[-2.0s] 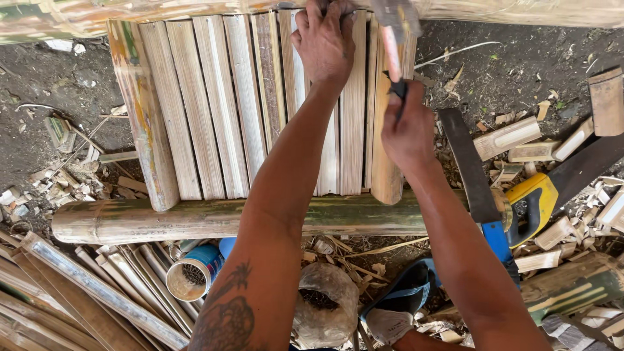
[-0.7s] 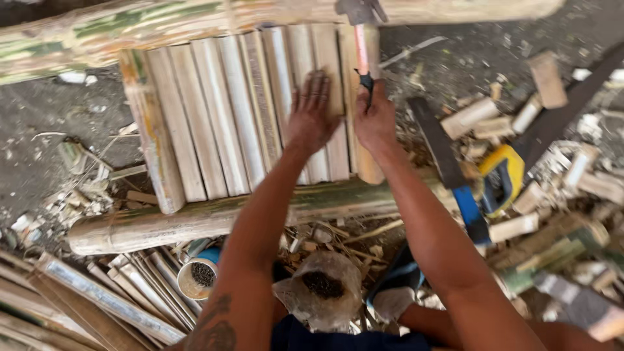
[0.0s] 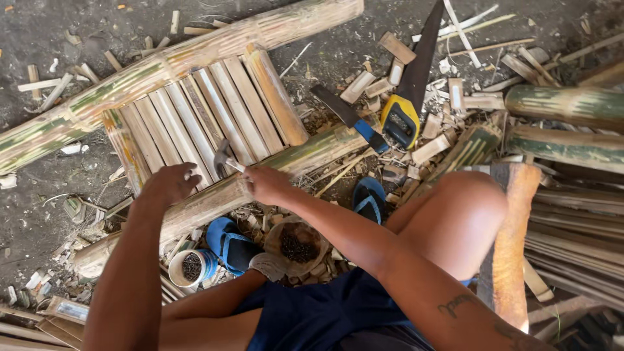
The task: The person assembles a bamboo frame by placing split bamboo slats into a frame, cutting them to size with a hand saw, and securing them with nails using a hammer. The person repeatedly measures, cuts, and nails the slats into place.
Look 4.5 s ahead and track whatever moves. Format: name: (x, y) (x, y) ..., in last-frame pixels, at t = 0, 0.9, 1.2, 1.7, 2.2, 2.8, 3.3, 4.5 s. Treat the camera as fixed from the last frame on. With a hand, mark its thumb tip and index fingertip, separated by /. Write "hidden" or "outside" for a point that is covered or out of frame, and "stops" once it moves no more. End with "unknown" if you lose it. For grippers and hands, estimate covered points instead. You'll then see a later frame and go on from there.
claw hammer: (237, 167) (254, 192) stops
yellow-green bamboo slat: hidden hidden hidden hidden hidden outside outside (131, 319)
left hand: (200, 177)/(195, 165) (201, 183)/(201, 178) (138, 200)/(133, 197) (192, 340)/(187, 335) outside outside outside outside
right hand: (251, 186)/(247, 179) (209, 227)/(192, 230) (142, 265)/(140, 266) (181, 299)/(179, 299) (196, 316)/(192, 318) (201, 301)/(200, 300) (200, 301)/(200, 300) (210, 294)/(209, 294)

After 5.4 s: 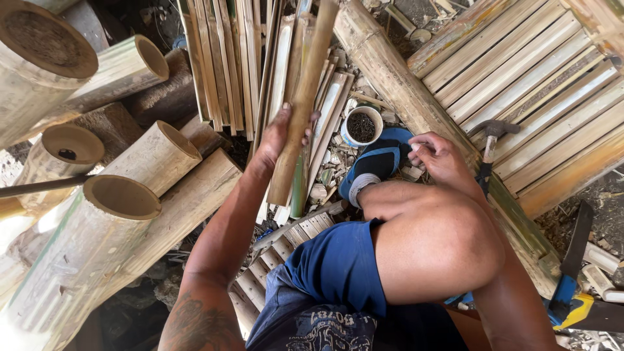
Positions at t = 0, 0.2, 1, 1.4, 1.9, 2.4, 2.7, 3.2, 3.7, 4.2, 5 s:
blue-handled machete: (572, 261) (572, 261) (572, 261) (572, 261) (572, 261) (572, 261) (572, 261) (588, 289) (574, 283) (561, 274) outside
pale bamboo slat with grey patch: (301, 102) (380, 77) outside outside outside outside outside (607, 261) (573, 285) (575, 284) outside
left hand: (288, 106)/(304, 104) (338, 112)/(335, 100) (555, 214)/(577, 233) (555, 200)/(573, 228) (534, 216)/(574, 232) (536, 220)/(579, 232) (538, 225)/(582, 235) (583, 270)/(563, 245) (562, 291)/(546, 265) (560, 290)/(549, 261) (535, 298)/(539, 290)
right hand: (415, 147)/(411, 142) (453, 141)/(456, 130) (513, 248)/(508, 248) (515, 237)/(513, 245) (524, 236)/(516, 245) (528, 237)/(519, 245) (529, 247)/(520, 250) (580, 314)/(572, 314) (545, 312)/(570, 317) (539, 310)/(553, 315) (594, 323)/(613, 332)

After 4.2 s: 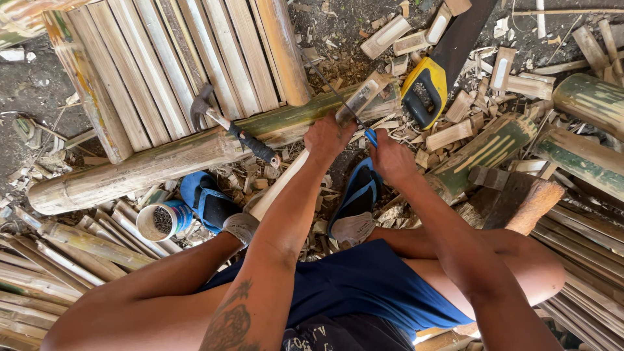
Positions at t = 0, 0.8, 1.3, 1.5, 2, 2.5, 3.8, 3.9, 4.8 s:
blue-handled machete: (349, 109) (370, 57) (370, 62) (362, 81) (405, 97) (377, 114) (396, 104) (373, 107) (433, 74)
pale bamboo slat with grey patch: (317, 148) (357, 124) (361, 131) (331, 159) (380, 156) (359, 160) (363, 151) (353, 154) (381, 138)
left hand: (357, 124)/(334, 117) (352, 156)/(351, 143) (357, 159)/(355, 149) (342, 161)/(328, 138) (357, 169)/(363, 148) (355, 165)/(361, 149) (345, 167)/(348, 157) (345, 178)/(344, 164) (335, 161)/(335, 147)
right hand: (372, 147)/(381, 136) (384, 117)/(396, 103) (384, 125)/(397, 112) (376, 135)/(388, 125) (396, 153)/(402, 138) (383, 194)/(394, 168) (402, 192)/(412, 182) (393, 186)/(405, 174) (433, 153)/(445, 134)

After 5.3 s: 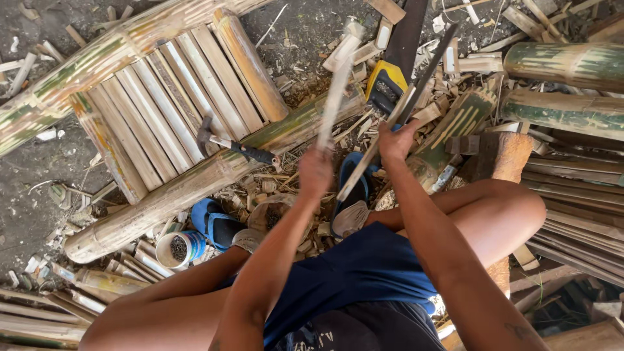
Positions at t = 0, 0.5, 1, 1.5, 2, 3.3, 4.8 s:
blue-handled machete: (422, 83) (408, 91) (362, 105) (362, 105) (362, 105) (391, 94) (332, 96)
pale bamboo slat with grey patch: (332, 102) (265, 104) (238, 92) (239, 87) (240, 87) (271, 96) (276, 132)
narrow split bamboo strip: (375, 146) (411, 141) stops
left hand: (328, 147)/(332, 142) (273, 128)/(269, 122) (237, 99)/(231, 93) (248, 104)/(234, 78) (242, 102)/(231, 77) (301, 113)/(316, 99) (313, 114)/(319, 105)
right hand: (382, 123)/(403, 123) (398, 129)/(410, 122) (266, 118)/(269, 93) (258, 126)/(268, 88) (261, 127)/(269, 89) (371, 134)/(381, 134) (342, 129)/(351, 125)

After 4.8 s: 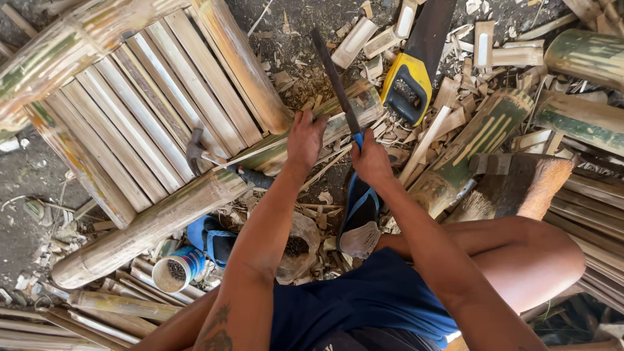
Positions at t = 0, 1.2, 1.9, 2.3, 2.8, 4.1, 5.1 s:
claw hammer: (226, 167) (226, 167) (226, 167) (215, 183) (173, 257) (315, 157) (291, 141)
blue-handled machete: (341, 93) (378, 67) stops
pale bamboo slat with grey patch: (278, 141) (233, 88) (233, 91) (238, 81) stops
left hand: (321, 126)/(328, 116) (250, 133)/(258, 120) (249, 123)/(224, 86) (163, 176)/(152, 162) (187, 286)/(189, 284) (257, 129)/(256, 120) (260, 134)/(256, 125)
right hand: (355, 144)/(364, 139) (265, 140)/(275, 103) (262, 138)/(276, 98) (237, 199)/(226, 179) (196, 269)/(193, 257) (318, 174)/(326, 169) (298, 157)/(302, 148)

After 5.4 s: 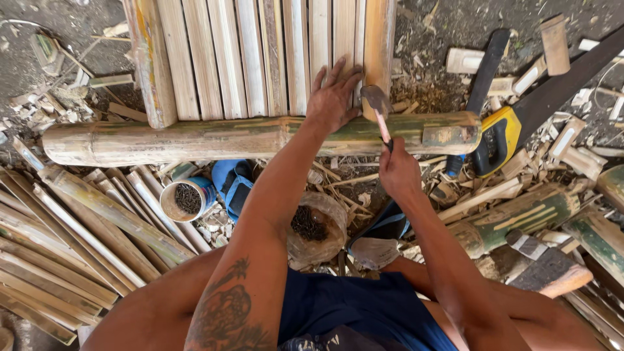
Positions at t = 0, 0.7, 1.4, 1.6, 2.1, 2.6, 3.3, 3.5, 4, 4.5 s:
claw hammer: (384, 132) (382, 141) (280, 165) (267, 181) (258, 187) (278, 184) (336, 124) (391, 71) (402, 17) (412, 4)
left hand: (359, 114)/(361, 71) (339, 103)/(363, 66) (212, 197)/(212, 197) (213, 203)/(221, 199) (202, 193)/(204, 192) (197, 200)/(197, 195) (279, 95)/(285, 83) (353, 16)/(353, 9) outside (380, 16)/outside
right hand: (384, 153)/(391, 150) (381, 153)/(386, 147) (289, 188)/(294, 187) (274, 200)/(282, 201) (267, 210)/(273, 212) (286, 206)/(289, 207) (340, 147)/(343, 153) (390, 97)/(388, 100) (407, 40)/(411, 33) (413, 32)/(418, 27)

